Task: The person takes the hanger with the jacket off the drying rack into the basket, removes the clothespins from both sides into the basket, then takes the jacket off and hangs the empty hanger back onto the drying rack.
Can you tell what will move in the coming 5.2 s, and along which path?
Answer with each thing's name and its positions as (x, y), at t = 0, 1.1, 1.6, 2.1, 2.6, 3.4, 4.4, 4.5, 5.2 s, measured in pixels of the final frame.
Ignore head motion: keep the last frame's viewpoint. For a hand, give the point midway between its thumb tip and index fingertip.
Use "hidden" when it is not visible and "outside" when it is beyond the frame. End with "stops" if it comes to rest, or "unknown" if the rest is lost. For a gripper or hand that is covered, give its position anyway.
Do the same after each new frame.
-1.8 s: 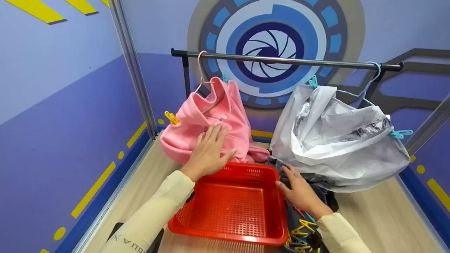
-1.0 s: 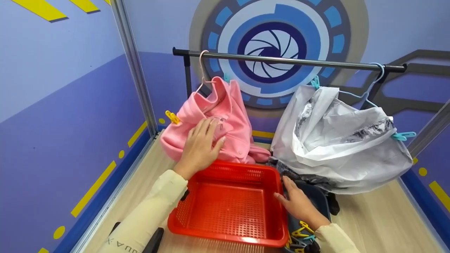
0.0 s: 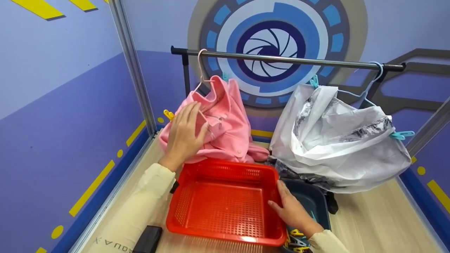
pink wire hanger: (202, 79) (202, 79) (202, 79) (202, 79) (202, 79) (202, 80) (203, 79) (204, 79) (208, 71)
teal clothespin: (225, 77) (225, 77) (225, 77) (225, 77) (225, 77) (225, 77) (228, 75) (228, 74) (232, 63)
left hand: (207, 116) (189, 109) (180, 106) (175, 109) (175, 111) (183, 128) (189, 127) (189, 127) (188, 124)

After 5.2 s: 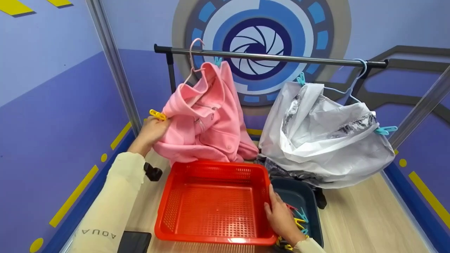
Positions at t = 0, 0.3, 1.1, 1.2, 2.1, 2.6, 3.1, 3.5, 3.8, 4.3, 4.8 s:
pink jacket: (205, 122) (210, 120) (211, 126) (211, 127) (209, 133) (211, 137) (210, 142) (210, 144) (212, 149) (215, 153) (215, 155)
pink wire hanger: (193, 70) (200, 71) (208, 85) (209, 86) (214, 107) (218, 121) (222, 140) (224, 151) (226, 162) (230, 177) (230, 183)
yellow clothespin: (157, 115) (161, 117) (157, 132) (157, 133) (157, 144) (159, 152) (159, 161) (161, 165) (163, 172) (166, 180) (167, 184)
teal clothespin: (218, 62) (226, 61) (232, 72) (233, 73) (240, 90) (245, 101) (250, 115) (254, 125) (258, 136) (262, 154) (263, 160)
left hand: (175, 125) (176, 126) (170, 136) (170, 137) (170, 146) (171, 153) (171, 160) (171, 165) (173, 169) (177, 177) (177, 181)
right hand: (269, 196) (270, 196) (269, 196) (269, 196) (272, 180) (271, 173) (271, 171) (272, 169) (272, 165) (270, 164) (266, 168)

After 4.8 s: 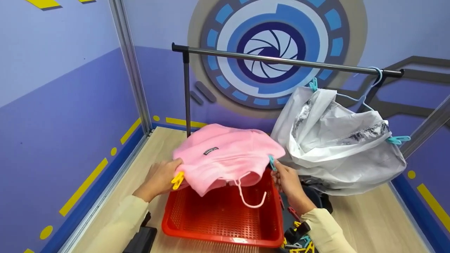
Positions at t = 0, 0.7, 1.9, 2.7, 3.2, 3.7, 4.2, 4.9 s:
pink jacket: (225, 155) (225, 154) (223, 151) (219, 146) (220, 144) (222, 141) stops
pink wire hanger: (238, 183) (238, 179) (242, 161) (240, 134) (237, 121) (238, 115) (239, 113) (242, 112)
yellow clothespin: (178, 180) (177, 179) (182, 172) (186, 163) (187, 158) (193, 157) (201, 157) (208, 157)
teal clothespin: (272, 162) (273, 161) (283, 178) (287, 194) (286, 209) (286, 216) (284, 218) hidden
left hand: (186, 178) (186, 179) (187, 173) (189, 167) (197, 164) (201, 163) (207, 163) (212, 162)
right hand: (275, 170) (278, 173) (286, 189) (291, 206) (292, 218) (290, 224) (291, 221) (293, 201)

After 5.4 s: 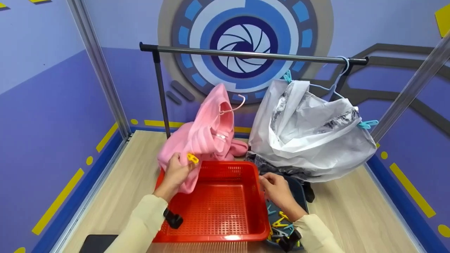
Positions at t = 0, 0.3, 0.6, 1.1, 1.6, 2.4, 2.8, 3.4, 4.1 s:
right hand: (261, 182) (249, 180) (243, 180) (230, 178) (218, 178) (206, 175) stops

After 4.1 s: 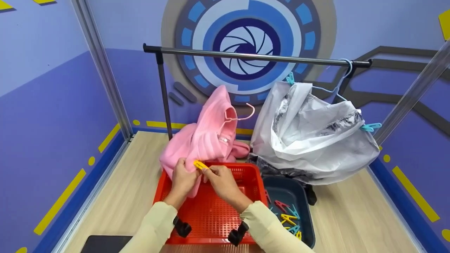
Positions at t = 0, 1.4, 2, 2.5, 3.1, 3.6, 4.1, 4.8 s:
yellow clothespin: (201, 166) (222, 164) (235, 166) (247, 167) (264, 171) (268, 181) (271, 189) (275, 194)
right hand: (208, 177) (227, 175) (239, 176) (251, 178) (265, 180) (272, 188) (277, 192) (262, 185)

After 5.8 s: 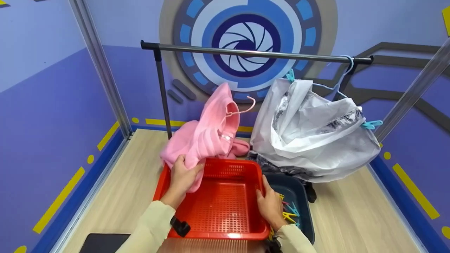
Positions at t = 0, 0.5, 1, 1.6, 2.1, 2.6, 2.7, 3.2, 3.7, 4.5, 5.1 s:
pink jacket: (204, 136) (211, 137) (215, 140) (215, 137) (215, 137) (214, 138) (214, 138) stops
pink wire hanger: (229, 114) (238, 116) (250, 127) (252, 127) (255, 132) (257, 137) (257, 138) (256, 138) (255, 138) (259, 134) (256, 134)
left hand: (201, 164) (209, 170) (213, 176) (212, 170) (209, 168) (209, 170) (209, 170) (209, 172) (209, 172) (205, 175) (221, 161)
right hand: (262, 184) (264, 184) (264, 184) (268, 179) (276, 150) (270, 141) (269, 141) (269, 146) (268, 148) (274, 143) (271, 143)

